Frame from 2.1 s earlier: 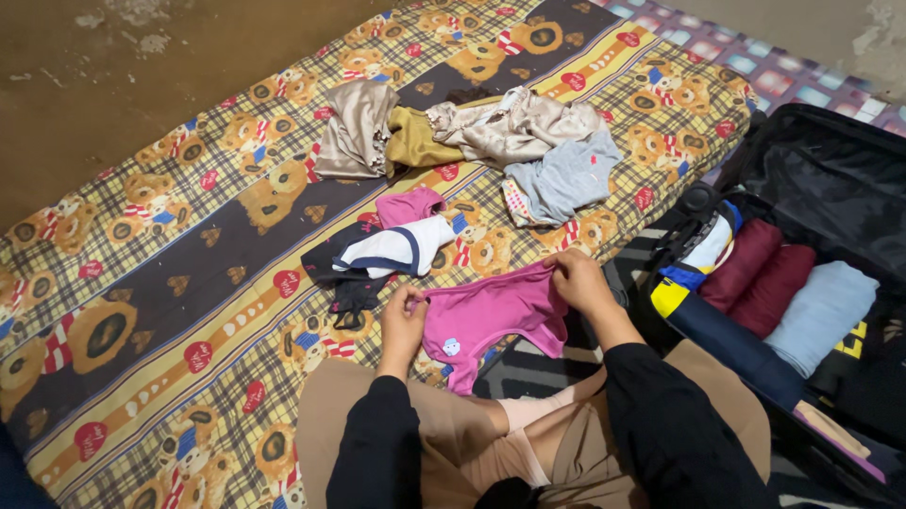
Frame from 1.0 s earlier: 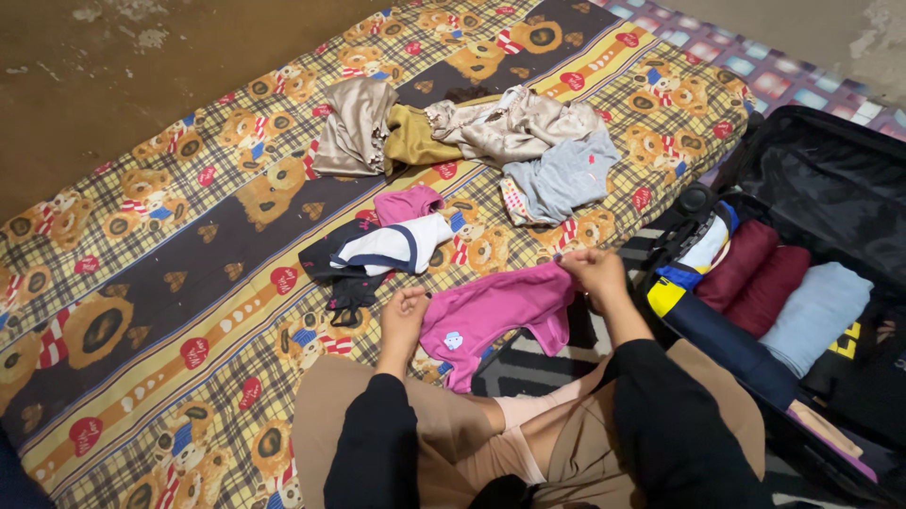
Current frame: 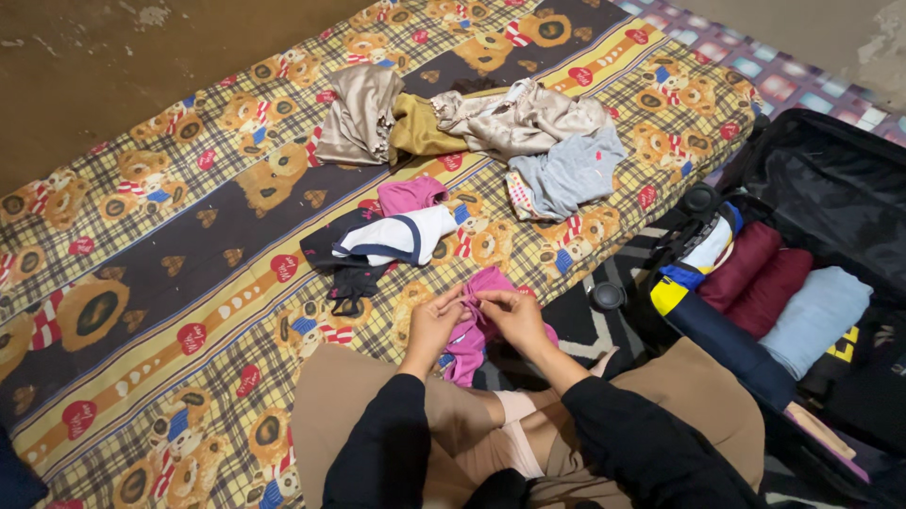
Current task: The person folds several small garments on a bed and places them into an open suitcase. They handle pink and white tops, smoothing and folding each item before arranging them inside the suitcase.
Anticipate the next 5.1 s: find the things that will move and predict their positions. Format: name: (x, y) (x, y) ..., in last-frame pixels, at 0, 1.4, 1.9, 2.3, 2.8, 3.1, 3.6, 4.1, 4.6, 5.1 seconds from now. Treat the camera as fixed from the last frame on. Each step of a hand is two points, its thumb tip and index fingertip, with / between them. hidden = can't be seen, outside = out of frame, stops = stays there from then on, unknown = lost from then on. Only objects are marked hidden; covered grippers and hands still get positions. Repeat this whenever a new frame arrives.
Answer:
bright pink underwear: (473, 322) (470, 333) (474, 325) (489, 301) (499, 299) (504, 301) (496, 298) (497, 234) (451, 281) (458, 279)
left hand: (461, 305)/(462, 286) (453, 294)/(456, 283) (470, 305)/(466, 273) (446, 297)/(445, 280) (451, 291)/(449, 262) (455, 303)/(464, 288) (455, 273)/(463, 259) (440, 256)/(449, 250) (383, 278)/(392, 277) (434, 312)/(433, 293)
right hand: (483, 304)/(478, 297) (480, 312)/(477, 301) (486, 301)/(481, 297) (516, 281)/(510, 264) (532, 270)/(527, 254) (538, 271)/(533, 249) (539, 268)/(536, 240) (519, 282)/(516, 269) (459, 336)/(445, 325) (525, 250)/(528, 242)

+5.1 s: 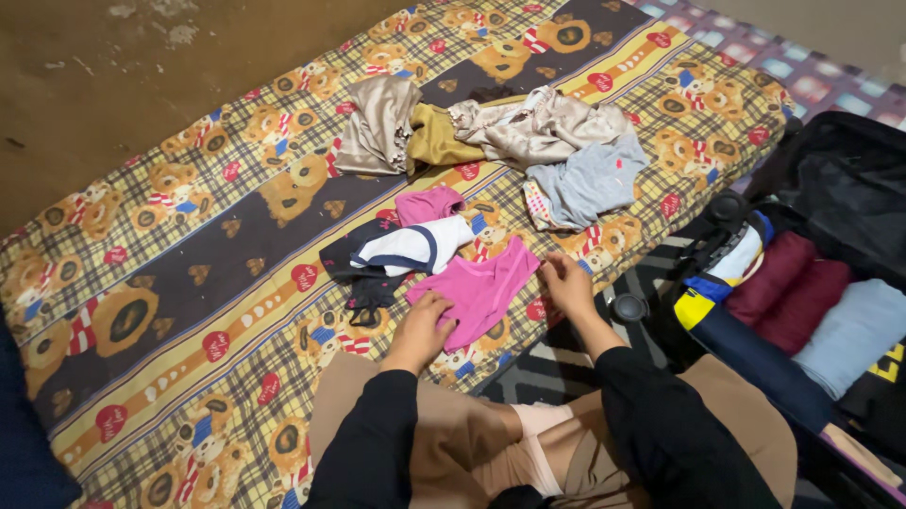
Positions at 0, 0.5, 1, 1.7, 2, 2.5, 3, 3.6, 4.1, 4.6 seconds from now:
left hand: (451, 325)/(450, 305) (457, 350)/(445, 326) (444, 335)/(438, 333) (442, 334)/(438, 332) (444, 342)/(441, 340) (450, 332)/(445, 333) (476, 324)/(460, 277) (475, 323)/(444, 272) (452, 315)/(457, 295) (469, 339)/(458, 289)
right hand: (544, 262)/(547, 253) (544, 262)/(542, 252) (516, 266)/(513, 256) (540, 256)/(537, 249) (549, 246)/(553, 240) (557, 261)/(548, 250) (477, 304)/(477, 271) (538, 256)/(537, 237) (496, 325)/(490, 316) (507, 323)/(506, 318)

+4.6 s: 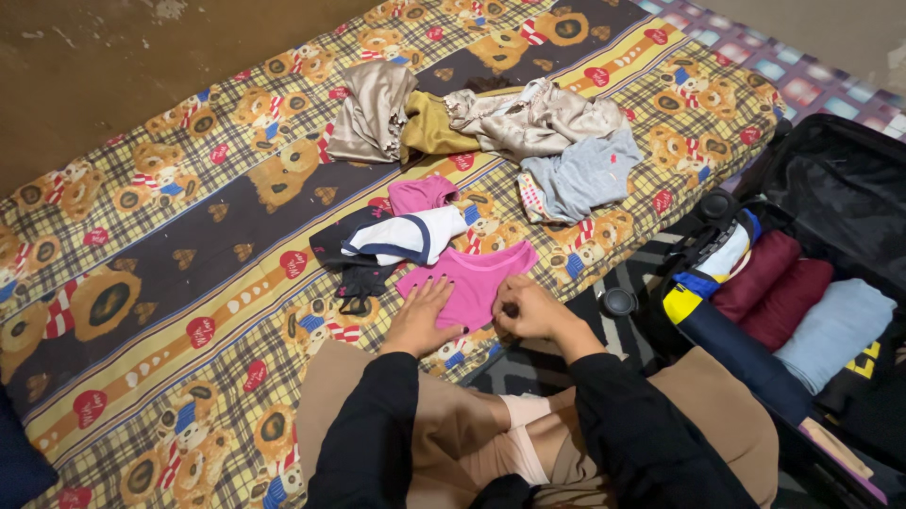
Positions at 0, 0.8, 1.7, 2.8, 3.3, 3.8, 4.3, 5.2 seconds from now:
bright pink underwear: (470, 283) (478, 285) (433, 296) (440, 297) stops
left hand: (461, 332)/(451, 281) (480, 310)/(454, 261) (399, 294)/(404, 294) (408, 306)/(418, 292) (416, 321)/(426, 309) (410, 316)/(414, 311) (417, 300)/(409, 296) (438, 359)/(441, 299)
right hand: (499, 317)/(499, 312) (518, 268)/(535, 254) (447, 298)/(458, 285) (480, 306)/(471, 290) (481, 306)/(477, 294) (481, 302)/(478, 294) (485, 284)/(474, 269) (496, 314)/(459, 295)

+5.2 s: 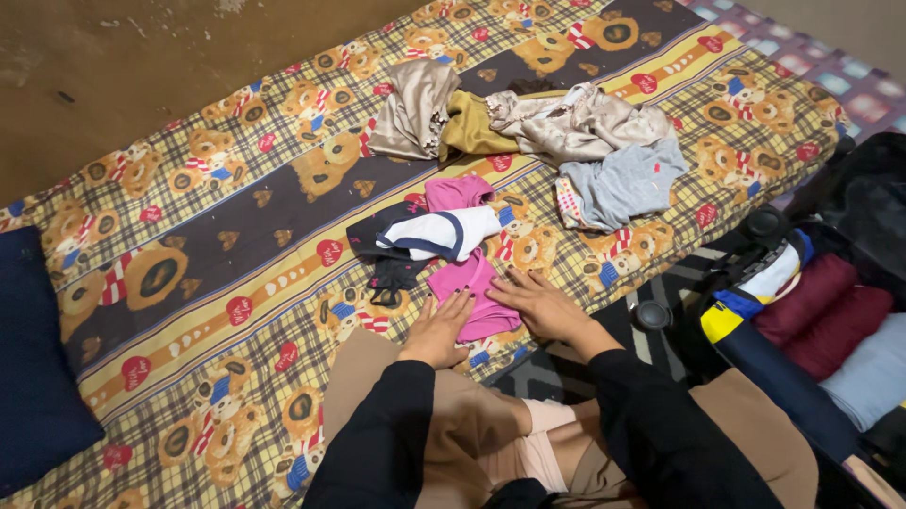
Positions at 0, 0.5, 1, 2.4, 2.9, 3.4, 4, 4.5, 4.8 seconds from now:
bright pink underwear: (474, 293) (498, 303) (503, 293) stops
left hand: (466, 355)/(472, 296) (480, 355)/(495, 315) (493, 333)/(493, 308) (478, 311)/(472, 302) (484, 327)/(483, 307) (480, 325)/(477, 307) (478, 314)/(471, 299) (481, 307)/(468, 305) (479, 305)/(476, 304)
right hand: (527, 315)/(490, 293) (544, 329)/(515, 314) (537, 303)/(530, 306) (520, 309)/(519, 297) (528, 319)/(516, 301) (528, 314)/(523, 300) (531, 297)/(534, 297) (525, 301)/(537, 303) (526, 300)/(530, 288)

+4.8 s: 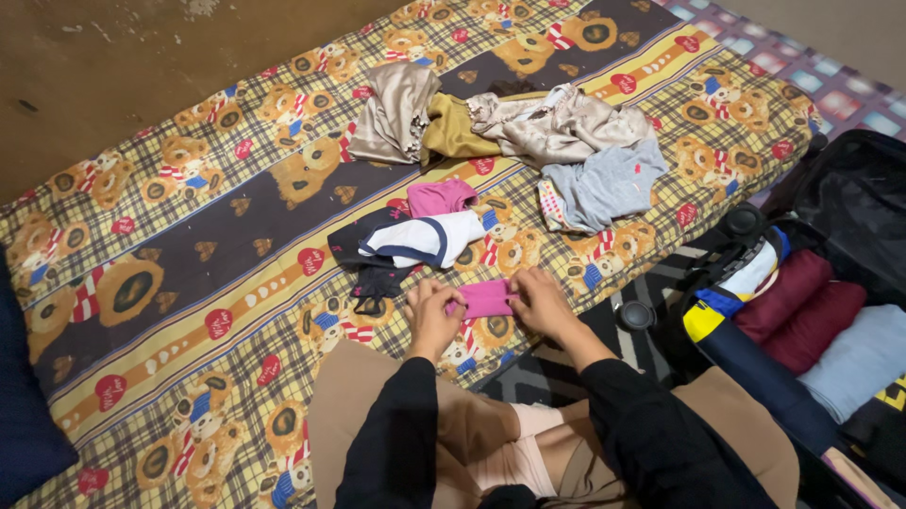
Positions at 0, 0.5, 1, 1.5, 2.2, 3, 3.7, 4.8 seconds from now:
bright pink underwear: (484, 298) (481, 299) (478, 301) (479, 302) (483, 300) (482, 296) (482, 308) outside
left hand: (464, 309)/(461, 307) (462, 326)/(465, 301) (462, 317)/(458, 299) (468, 328)/(457, 298) (461, 323)/(462, 301) (458, 307)/(455, 290) (464, 320)/(459, 304) (823, 396)/(830, 386)
right hand: (511, 302)/(515, 290) (508, 315)/(501, 295) (507, 310)/(501, 295) (511, 310)/(504, 293) (512, 314)/(505, 295) (505, 293)/(508, 279) (508, 306)/(503, 282) outside

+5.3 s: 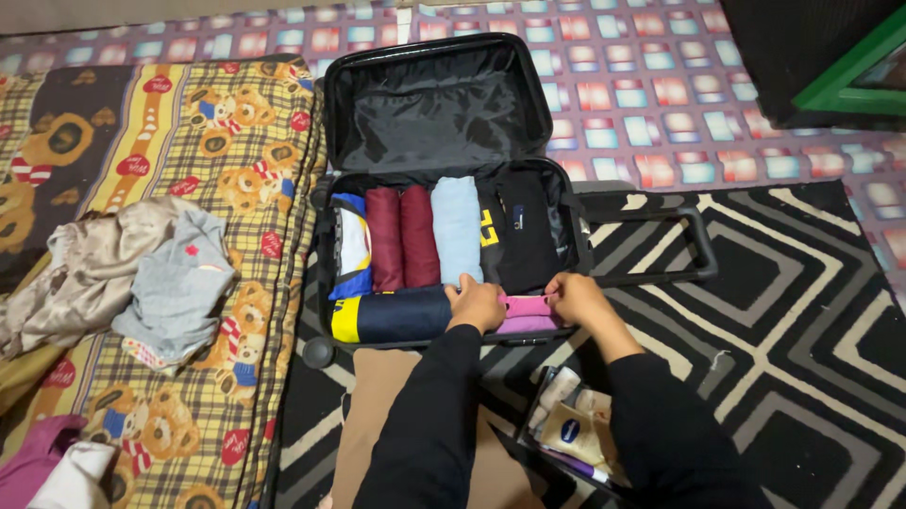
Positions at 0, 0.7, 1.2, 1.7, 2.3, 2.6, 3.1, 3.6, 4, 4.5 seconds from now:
bright pink underwear: (525, 305) (524, 305) (516, 307) (517, 302) (513, 305) (500, 327) (500, 327) (500, 327) hidden hidden
dusky pink garment: (35, 455) (35, 455) (35, 455) (35, 455) (35, 455) (35, 455) (35, 455) (35, 455) (32, 475) (11, 466)
left hand: (501, 307)/(502, 300) (492, 290)/(488, 289) (490, 302)/(484, 305) (505, 323)/(505, 298) (486, 315)/(483, 298) (406, 323)/(398, 311) outside outside outside outside
right hand: (552, 298)/(552, 292) (553, 291)/(555, 289) (548, 298)/(544, 298) (537, 314)/(539, 301) (542, 314)/(544, 301) (481, 296)/(484, 280) (258, 399)/(251, 388) outside/(131, 508) (70, 448)/(65, 449) (34, 413)/(26, 407)

